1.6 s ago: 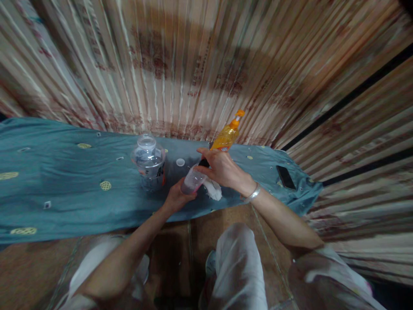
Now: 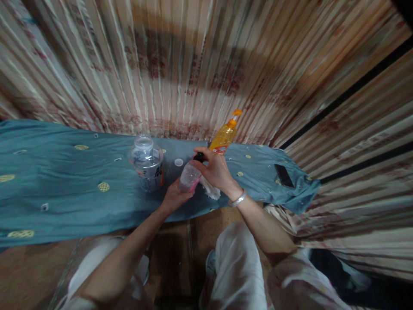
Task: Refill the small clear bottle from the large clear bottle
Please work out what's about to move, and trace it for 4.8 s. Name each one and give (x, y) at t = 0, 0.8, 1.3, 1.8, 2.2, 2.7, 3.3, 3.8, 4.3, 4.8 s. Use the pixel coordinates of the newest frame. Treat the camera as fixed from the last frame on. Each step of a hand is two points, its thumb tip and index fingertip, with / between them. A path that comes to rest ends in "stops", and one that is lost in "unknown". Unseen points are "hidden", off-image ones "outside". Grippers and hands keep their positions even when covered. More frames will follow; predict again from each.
small clear bottle with pink label and black pump: (190, 176) (191, 172) (202, 179) (204, 172) (224, 165) (232, 153) (229, 152) (226, 151) (224, 155) (224, 155)
crumpled white tissue: (211, 189) (211, 189) (211, 189) (211, 189) (211, 189) (211, 189) (211, 189) (211, 189) (211, 189) (203, 177)
right hand: (191, 161)/(191, 150) (191, 156)/(195, 153) (204, 157)/(203, 153) (198, 186)/(210, 170) (222, 175)/(227, 167) unknown

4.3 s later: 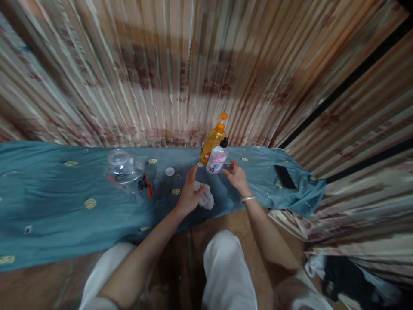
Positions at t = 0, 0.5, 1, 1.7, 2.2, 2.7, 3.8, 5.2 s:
large clear bottle with orange strap: (128, 177) (128, 177) (129, 176) (132, 175) (137, 175) (135, 176) (153, 176) (151, 177)
white bottle cap: (170, 171) (170, 171) (170, 171) (170, 171) (170, 171) (167, 172) (156, 161) (149, 163)
crumpled white tissue: (206, 197) (193, 187) (194, 190) (199, 198) stops
left hand: (204, 184)/(199, 167) (142, 205)/(138, 197) (148, 188)/(110, 172) (146, 184)/(127, 179) (150, 186)/(131, 180) (146, 189)/(126, 176) (157, 191)/(139, 171) (156, 191)/(139, 173)
right hand: (223, 170)/(227, 161) (189, 186)/(191, 175) (191, 189)/(195, 175) (190, 189)/(195, 175) (175, 185)/(177, 173) (161, 175)/(165, 173) (150, 172)/(142, 163) (129, 173)/(147, 163)

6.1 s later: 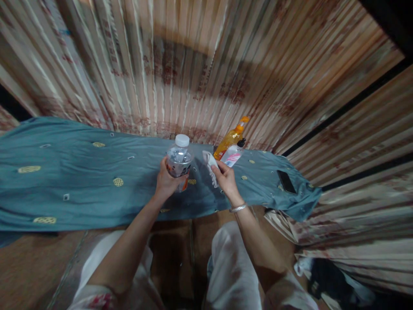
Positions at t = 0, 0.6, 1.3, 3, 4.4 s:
large clear bottle with orange strap: (179, 164) (192, 177) (187, 177) (183, 169) (173, 164)
white bottle cap: (182, 140) (192, 142) (192, 144) (183, 140) (168, 138)
crumpled white tissue: (210, 166) (206, 158) (189, 157) (198, 151) (185, 159)
left hand: (188, 175)/(171, 158) (197, 184)/(191, 171) (190, 177)/(186, 168) (186, 175)/(175, 157) (175, 166)/(172, 161)
right hand: (212, 166)/(209, 162) (201, 143)/(193, 149) (186, 171)/(188, 154) (196, 152)/(188, 148) (180, 171)/(188, 155)

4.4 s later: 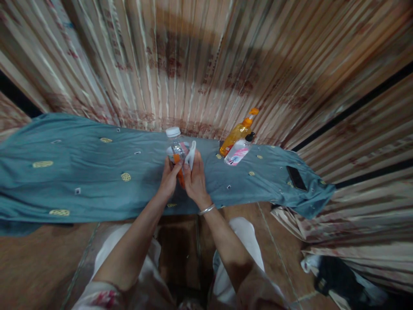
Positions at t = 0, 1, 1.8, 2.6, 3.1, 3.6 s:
crumpled white tissue: (191, 154) (223, 175) (216, 172) (242, 171) (243, 168) (189, 174)
right hand: (186, 166)/(193, 150) (224, 181)/(222, 173) (219, 179)/(215, 172) (241, 177)/(241, 171) (243, 175)/(241, 170) (197, 178)/(190, 170)

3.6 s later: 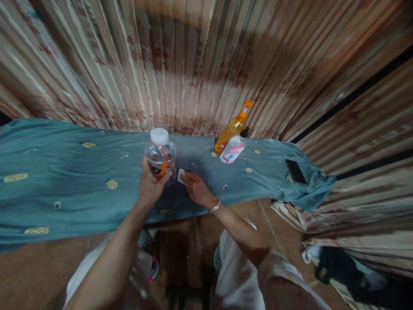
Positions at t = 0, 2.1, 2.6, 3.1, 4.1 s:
large clear bottle with orange strap: (161, 159) hidden (155, 165) stops
white bottle cap: (159, 135) hidden (148, 138) (152, 140) (152, 140)
crumpled white tissue: (182, 177) (222, 183) stops
black smartphone: (296, 171) hidden hidden (294, 212) outside

